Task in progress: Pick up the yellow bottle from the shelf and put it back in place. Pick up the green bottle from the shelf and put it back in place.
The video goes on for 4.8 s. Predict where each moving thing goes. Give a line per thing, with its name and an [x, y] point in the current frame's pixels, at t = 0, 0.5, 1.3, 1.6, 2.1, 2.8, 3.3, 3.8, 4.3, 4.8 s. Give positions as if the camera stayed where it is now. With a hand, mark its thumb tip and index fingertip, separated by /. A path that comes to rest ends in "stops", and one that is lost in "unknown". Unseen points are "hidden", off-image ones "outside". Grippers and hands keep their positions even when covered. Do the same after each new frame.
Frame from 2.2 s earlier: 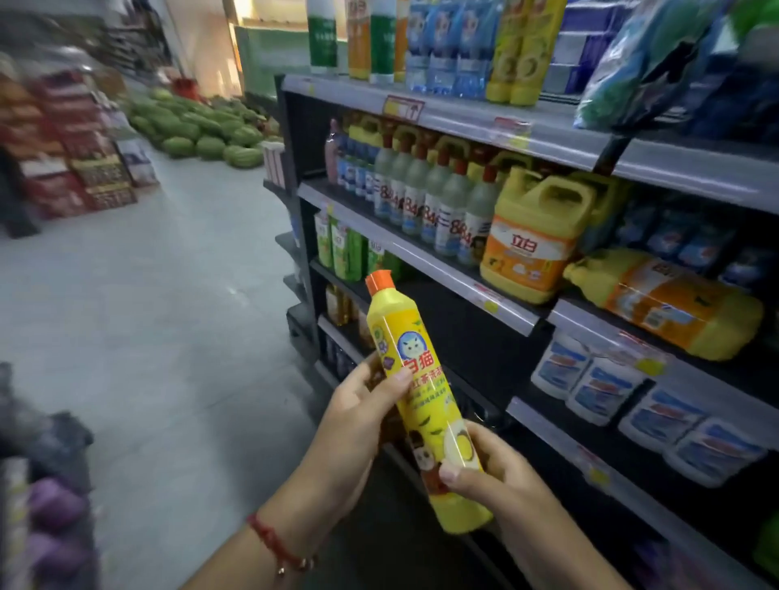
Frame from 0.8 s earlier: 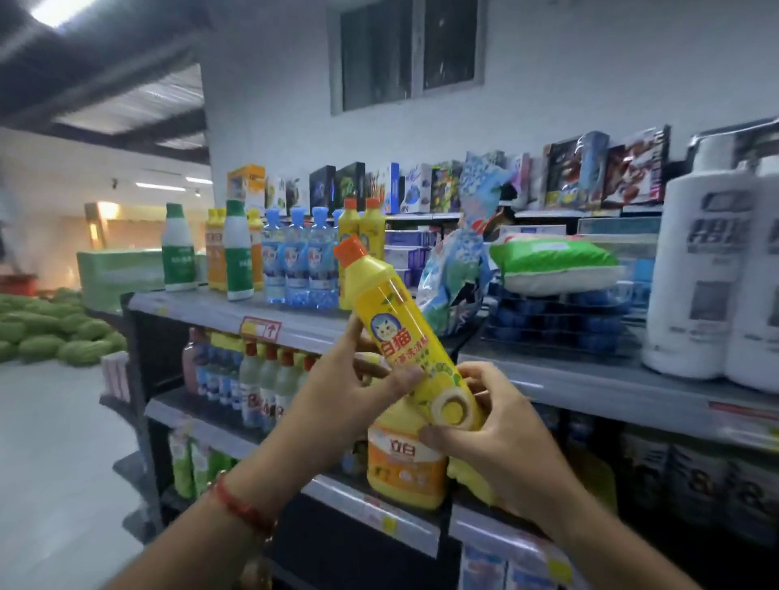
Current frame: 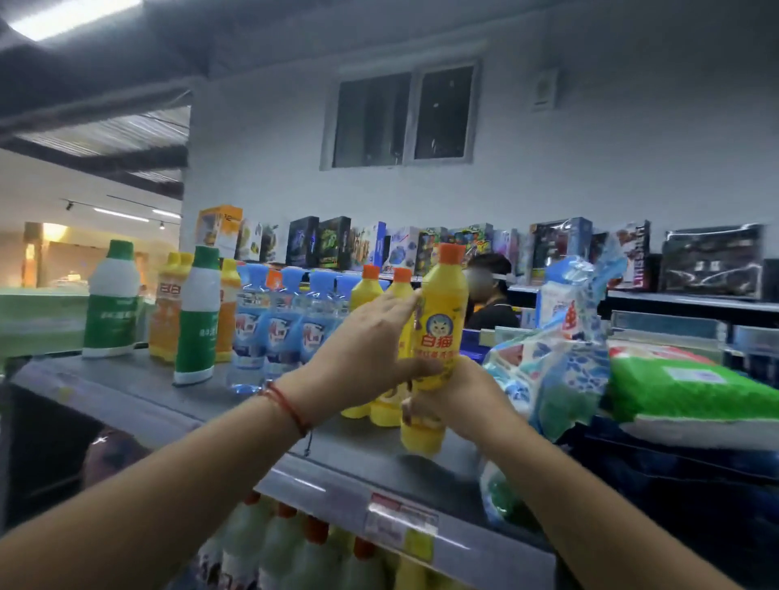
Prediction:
white and green disinfectant bottle: [198, 316] [198, 316] [198, 316] [198, 316] [203, 315] [176, 297] outside hidden hidden hidden
left hand: [442, 366]/[417, 284] [431, 368]/[413, 317] [239, 407]/[239, 350] [147, 381]/[148, 334] [186, 362]/[183, 339] [132, 368]/[156, 315] unknown
right hand: [409, 406]/[413, 391] [415, 393]/[440, 372] [310, 412]/[330, 351] [191, 384]/[218, 331] [164, 294]/[207, 294] [92, 298]/[165, 289] outside unknown

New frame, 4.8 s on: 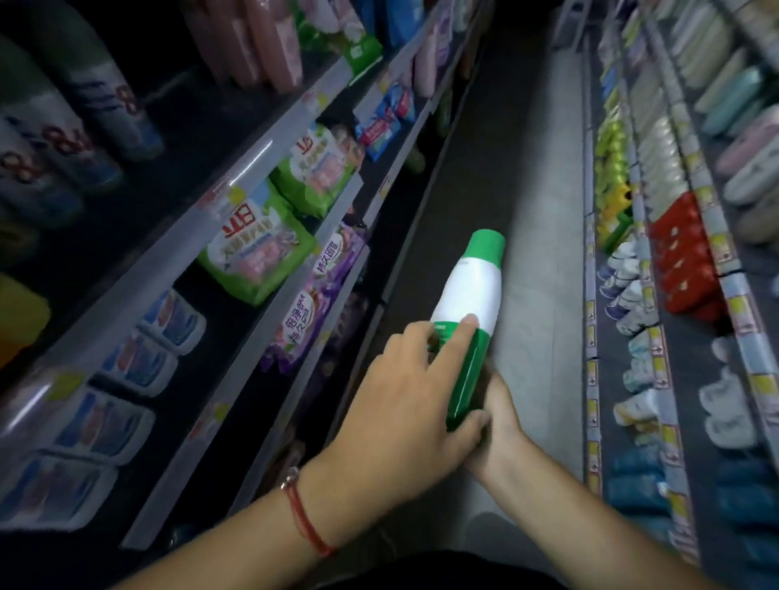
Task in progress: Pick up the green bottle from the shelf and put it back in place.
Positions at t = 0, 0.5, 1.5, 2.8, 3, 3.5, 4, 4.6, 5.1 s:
white and green disinfectant bottle: [465, 326] [473, 151] outside outside stops
left hand: [485, 415]/[472, 309] [503, 208]/[443, 116] outside outside outside unknown
right hand: [469, 345]/[433, 358] [492, 168]/[476, 161] outside outside outside unknown

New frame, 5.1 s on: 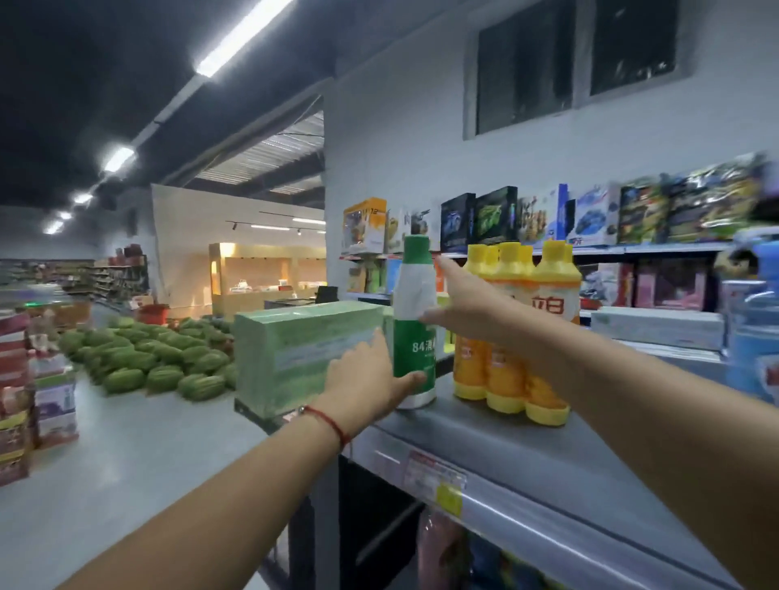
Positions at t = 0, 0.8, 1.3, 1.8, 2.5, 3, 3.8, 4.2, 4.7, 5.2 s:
white and green disinfectant bottle: [415, 322] [470, 484] hidden hidden hidden hidden hidden hidden hidden hidden
left hand: [427, 374]/[383, 336] [428, 540]/[475, 478] unknown
right hand: [423, 318]/[430, 267] [462, 481]/[497, 421] unknown

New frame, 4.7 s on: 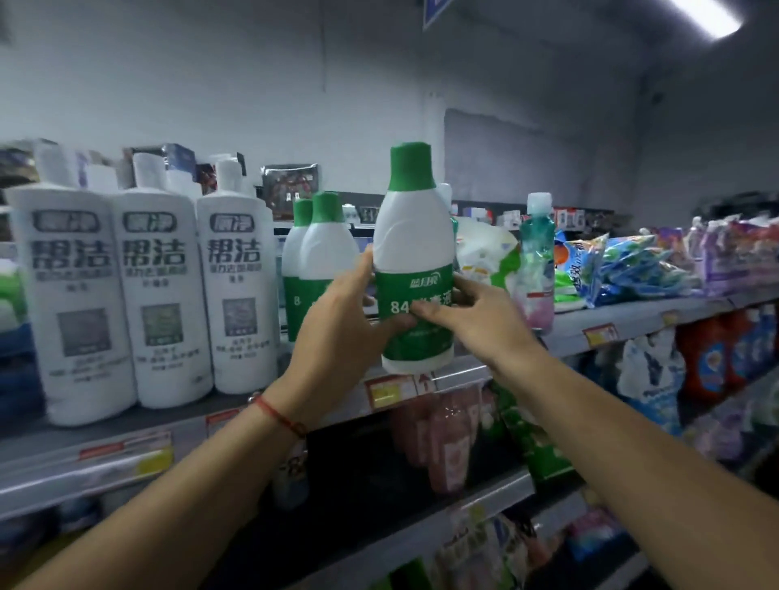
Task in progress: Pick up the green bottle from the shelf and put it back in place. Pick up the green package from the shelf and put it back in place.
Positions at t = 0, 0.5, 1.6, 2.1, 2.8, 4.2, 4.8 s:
white and green disinfectant bottle: [414, 262] [392, 278] stops
green and white soap powder bag: [487, 268] [487, 268] [503, 280] [547, 232] [586, 366] outside outside
left hand: [415, 318]/[390, 245] [397, 309]/[358, 255] [512, 305]/[489, 276] [581, 278]/[513, 226] [585, 406]/[544, 380] outside outside
right hand: [408, 303]/[424, 278] [392, 304]/[408, 293] [498, 241]/[519, 232] [545, 171]/[544, 182] [602, 304]/[593, 313] outside outside

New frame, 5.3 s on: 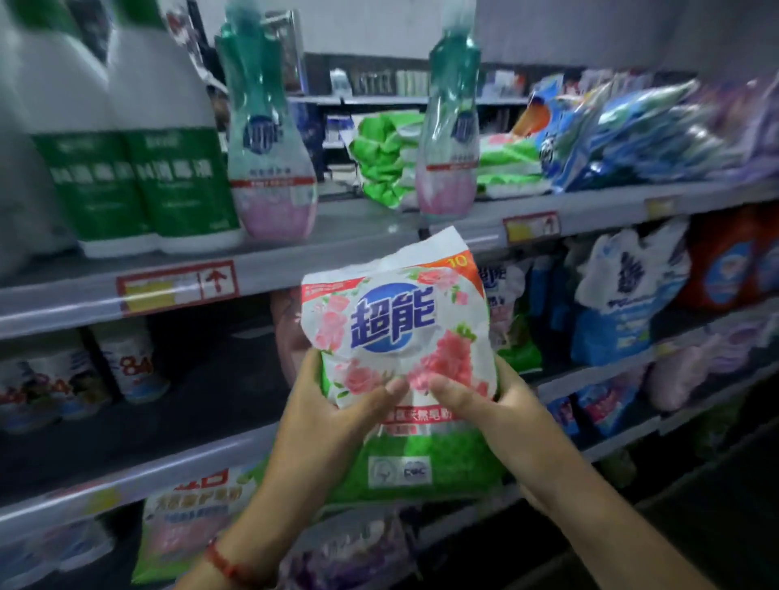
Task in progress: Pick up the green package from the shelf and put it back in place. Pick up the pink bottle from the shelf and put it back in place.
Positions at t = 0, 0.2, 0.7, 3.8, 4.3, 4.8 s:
green and white soap powder bag: [402, 371] [470, 271] [584, 120] [526, 153] stops
pink and teal pump bottle: [449, 116] [449, 116] [449, 116] [349, 130] [348, 129] [354, 117]
left hand: [412, 394]/[369, 344] [473, 284]/[426, 248] [581, 146]/[536, 85] [367, 196]/[299, 146] [349, 205]/[298, 154] [299, 213]/[250, 167]
right hand: [431, 380]/[439, 344] [496, 284]/[488, 260] [592, 139]/[578, 129] [336, 139]/[348, 128] [342, 157]/[349, 129] [357, 189]/[332, 139]

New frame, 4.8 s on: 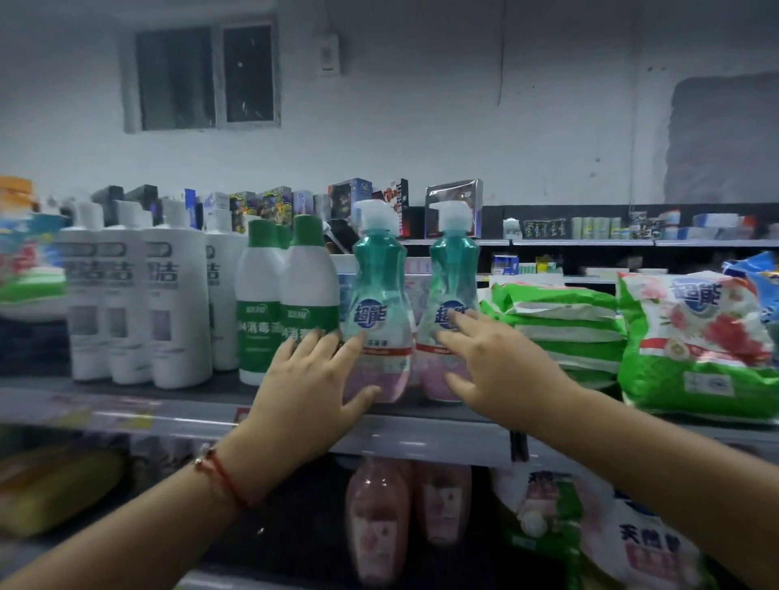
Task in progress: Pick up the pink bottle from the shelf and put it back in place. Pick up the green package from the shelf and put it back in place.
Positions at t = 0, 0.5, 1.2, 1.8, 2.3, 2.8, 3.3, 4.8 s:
green and white soap powder bag: [33, 292] [33, 292] [33, 292] [50, 277] outside outside outside hidden
left hand: [377, 387]/[356, 335] outside outside outside outside outside outside unknown
right hand: [440, 371]/[430, 319] [52, 428]/[70, 357] outside [62, 277]/[67, 266] outside outside outside unknown

